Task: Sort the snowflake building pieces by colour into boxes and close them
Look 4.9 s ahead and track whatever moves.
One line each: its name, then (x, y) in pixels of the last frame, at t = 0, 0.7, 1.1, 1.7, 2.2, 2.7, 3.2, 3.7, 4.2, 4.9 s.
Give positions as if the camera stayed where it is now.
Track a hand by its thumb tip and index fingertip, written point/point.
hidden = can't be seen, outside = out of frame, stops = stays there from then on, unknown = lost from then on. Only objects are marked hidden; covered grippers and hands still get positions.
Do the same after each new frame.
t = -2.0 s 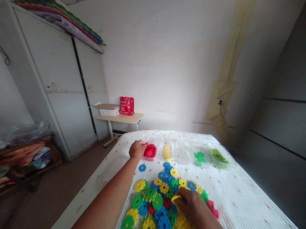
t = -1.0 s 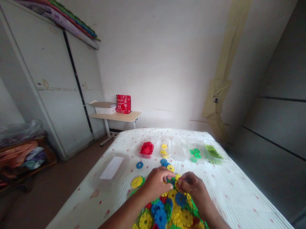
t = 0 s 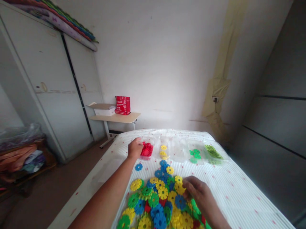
red plastic building piece: hidden (207, 201) (208, 200) (161, 202) (156, 204) (154, 206) (139, 150) hidden hidden hidden
red plastic building piece: (205, 214) (205, 214) (205, 214) (205, 214) (205, 214) (205, 214) (205, 214) hidden hidden (199, 220)
right hand: (185, 180)/(184, 188) (213, 210)/(205, 200) (211, 207)/(204, 199) (166, 210)/(161, 200) (162, 210)/(157, 196) (161, 208)/(158, 211) (170, 201)/(169, 206) (188, 191)/(186, 194) (215, 220)/(207, 225) (205, 221)/(203, 223)

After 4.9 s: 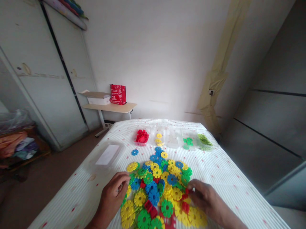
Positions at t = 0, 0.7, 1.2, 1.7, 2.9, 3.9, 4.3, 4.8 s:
red plastic building piece: (186, 193) (181, 186) (182, 200) (163, 171) (142, 161) hidden hidden hidden
red plastic building piece: (151, 209) (151, 209) (151, 209) (151, 209) (151, 209) (151, 209) (151, 209) (155, 214)
left hand: (128, 182)/(130, 182) (130, 183)/(133, 183) (130, 183)/(133, 183) (151, 173)/(154, 167) (141, 161)/(141, 161) (132, 171)/(135, 172) (135, 188)/(139, 188) (152, 219)/(156, 213)
right hand: (192, 194)/(190, 195) (187, 188)/(184, 191) (189, 202)/(183, 201) (167, 176)/(169, 170) (168, 174)/(168, 175) (188, 209)/(183, 209) (182, 206)/(184, 212) (170, 226)/outside

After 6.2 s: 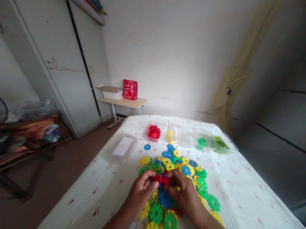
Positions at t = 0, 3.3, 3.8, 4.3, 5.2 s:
left hand: (157, 182)/(158, 180) (139, 149)/(141, 153) (150, 133)/(152, 130) (153, 137)/(157, 138) (162, 179)/(163, 180)

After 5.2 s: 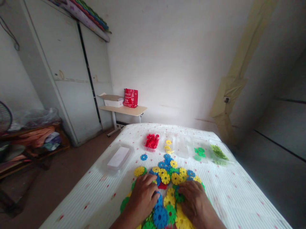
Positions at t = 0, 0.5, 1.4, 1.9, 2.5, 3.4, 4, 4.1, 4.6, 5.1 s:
red plastic building piece: (162, 186) (162, 186) (162, 186) (164, 182) (146, 137) hidden hidden hidden hidden hidden
red plastic building piece: hidden hidden (172, 182) (172, 182) (172, 182) (172, 182) (172, 178) (170, 174) (155, 144) hidden
left hand: (156, 194)/(158, 195) (157, 191)/(162, 187) (161, 186)/(164, 187) (162, 185)/(164, 182) (147, 140)/(146, 140) (169, 171)/(167, 173) (169, 182)/(169, 181) (167, 178)/(167, 178) (155, 140)/(152, 137) (156, 146)/(154, 145)
right hand: (183, 202)/(177, 195) (170, 187)/(162, 182) (183, 179)/(179, 181) (188, 177)/(184, 181) (185, 178)/(183, 183) (191, 174)/(187, 176) stops

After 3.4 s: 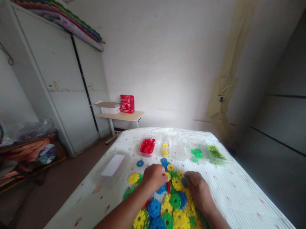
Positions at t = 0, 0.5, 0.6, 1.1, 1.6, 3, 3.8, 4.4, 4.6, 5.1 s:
red plastic building piece: (169, 187) (168, 184) (166, 179) (150, 149) hidden hidden hidden hidden hidden hidden
left hand: (165, 176)/(164, 178) (166, 188)/(166, 187) (163, 184)/(164, 184) (150, 144)/(147, 142) (151, 151)/(149, 150) (136, 194)/(139, 188) stops
right hand: (188, 178)/(184, 180) (187, 179)/(183, 181) (187, 179)/(184, 182) (186, 179)/(183, 182) (187, 178)/(184, 180) (181, 188)/(180, 180) (172, 188)/(170, 186) (161, 190)/(160, 190) (164, 188)/(162, 189) (161, 190)/(163, 188)

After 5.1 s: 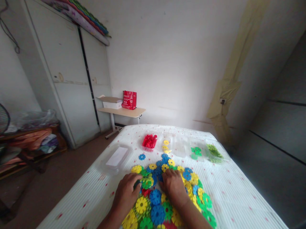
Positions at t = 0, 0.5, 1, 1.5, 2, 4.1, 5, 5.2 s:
small blue snowflake piece: hidden (169, 175) (182, 152) (181, 149) stops
yellow snowflake piece: (136, 169) (136, 169) (136, 169) (136, 169) (139, 168) (167, 146) stops
left hand: (138, 184)/(143, 179) (138, 184)/(142, 179) (138, 184)/(142, 179) (137, 184)/(142, 179) (135, 171)/(139, 164) (135, 178)/(138, 178) (136, 180)/(141, 179) (137, 180)/(141, 179)
right hand: (162, 182)/(163, 181) (171, 174)/(169, 179) (184, 152)/(181, 151) (189, 157)/(187, 157) (209, 175)/(207, 173) (189, 170)/(191, 171) (192, 175)/(187, 173) (192, 177)/(188, 174)

